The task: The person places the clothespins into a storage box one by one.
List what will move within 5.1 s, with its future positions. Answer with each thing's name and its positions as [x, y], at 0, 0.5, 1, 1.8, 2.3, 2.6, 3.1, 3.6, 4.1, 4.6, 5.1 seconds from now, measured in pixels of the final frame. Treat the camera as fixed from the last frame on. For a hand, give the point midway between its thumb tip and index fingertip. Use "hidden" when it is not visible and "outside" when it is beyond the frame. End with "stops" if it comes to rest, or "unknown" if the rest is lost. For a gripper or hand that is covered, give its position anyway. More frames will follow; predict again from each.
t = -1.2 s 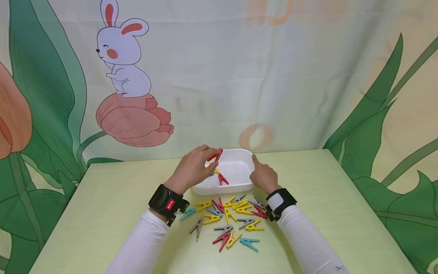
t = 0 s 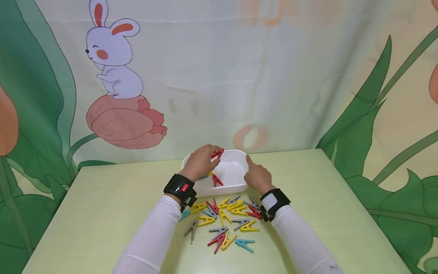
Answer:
red clothespin: [218, 154] [219, 168] stops

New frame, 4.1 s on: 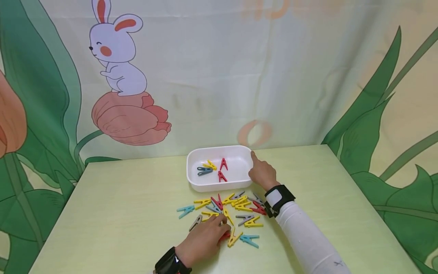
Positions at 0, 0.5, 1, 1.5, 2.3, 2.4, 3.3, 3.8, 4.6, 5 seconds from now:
red clothespin: [225, 236] [225, 231] hidden hidden hidden hidden [221, 158] [223, 146] [219, 142] [219, 149]
left hand: [222, 225] [219, 222] [219, 215] [214, 207] [209, 188] [209, 185] [216, 158] [218, 148] [215, 143] [218, 147]

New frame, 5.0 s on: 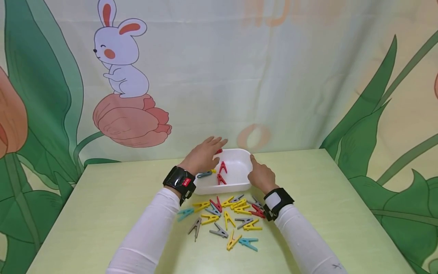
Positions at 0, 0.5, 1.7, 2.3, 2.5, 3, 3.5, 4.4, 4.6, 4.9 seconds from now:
red clothespin: [218, 151] hidden [214, 173] stops
left hand: [218, 149] [219, 154] [209, 173] [206, 194] [204, 200] [201, 210] [199, 218] stops

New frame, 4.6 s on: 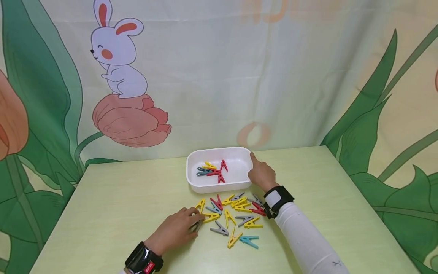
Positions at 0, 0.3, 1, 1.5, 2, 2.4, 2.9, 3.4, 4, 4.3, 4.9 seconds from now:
light blue clothespin: hidden hidden [194, 221] [194, 215] [194, 209] [194, 203] [194, 185] [203, 173] [214, 162] [217, 160] [226, 174]
left hand: [199, 216] [199, 216] [196, 213] [195, 207] [195, 200] [195, 193] [194, 176] [202, 165] [210, 155] [214, 154] [223, 155]

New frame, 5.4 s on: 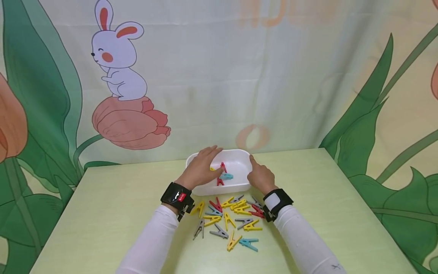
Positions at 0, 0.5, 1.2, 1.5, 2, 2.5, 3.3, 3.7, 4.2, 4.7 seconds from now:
gray-brown clothespin: [200, 228] [200, 228] [200, 228] [200, 228] [200, 228] [199, 241] [199, 241] [199, 237] [200, 221] [204, 199]
left hand: [218, 157] [212, 162] [213, 190] [211, 203] [205, 222] [200, 232] [202, 232] [202, 227] [202, 214] [204, 194]

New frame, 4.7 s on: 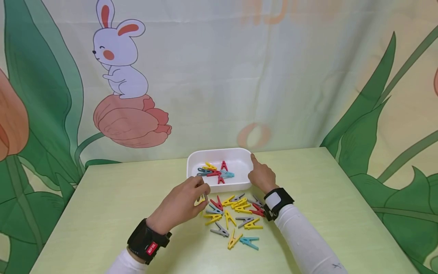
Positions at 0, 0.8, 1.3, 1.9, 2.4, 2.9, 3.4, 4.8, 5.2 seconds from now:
gray-brown clothespin: [205, 197] [213, 167] [214, 160] [216, 157] [216, 172] stops
left hand: [205, 193] [212, 167] [213, 159] [217, 156] [212, 151] [187, 152] [186, 163] stops
right hand: [245, 161] [244, 161] [244, 161] [245, 161] [244, 161] [245, 161] [244, 160] [235, 169] [226, 203]

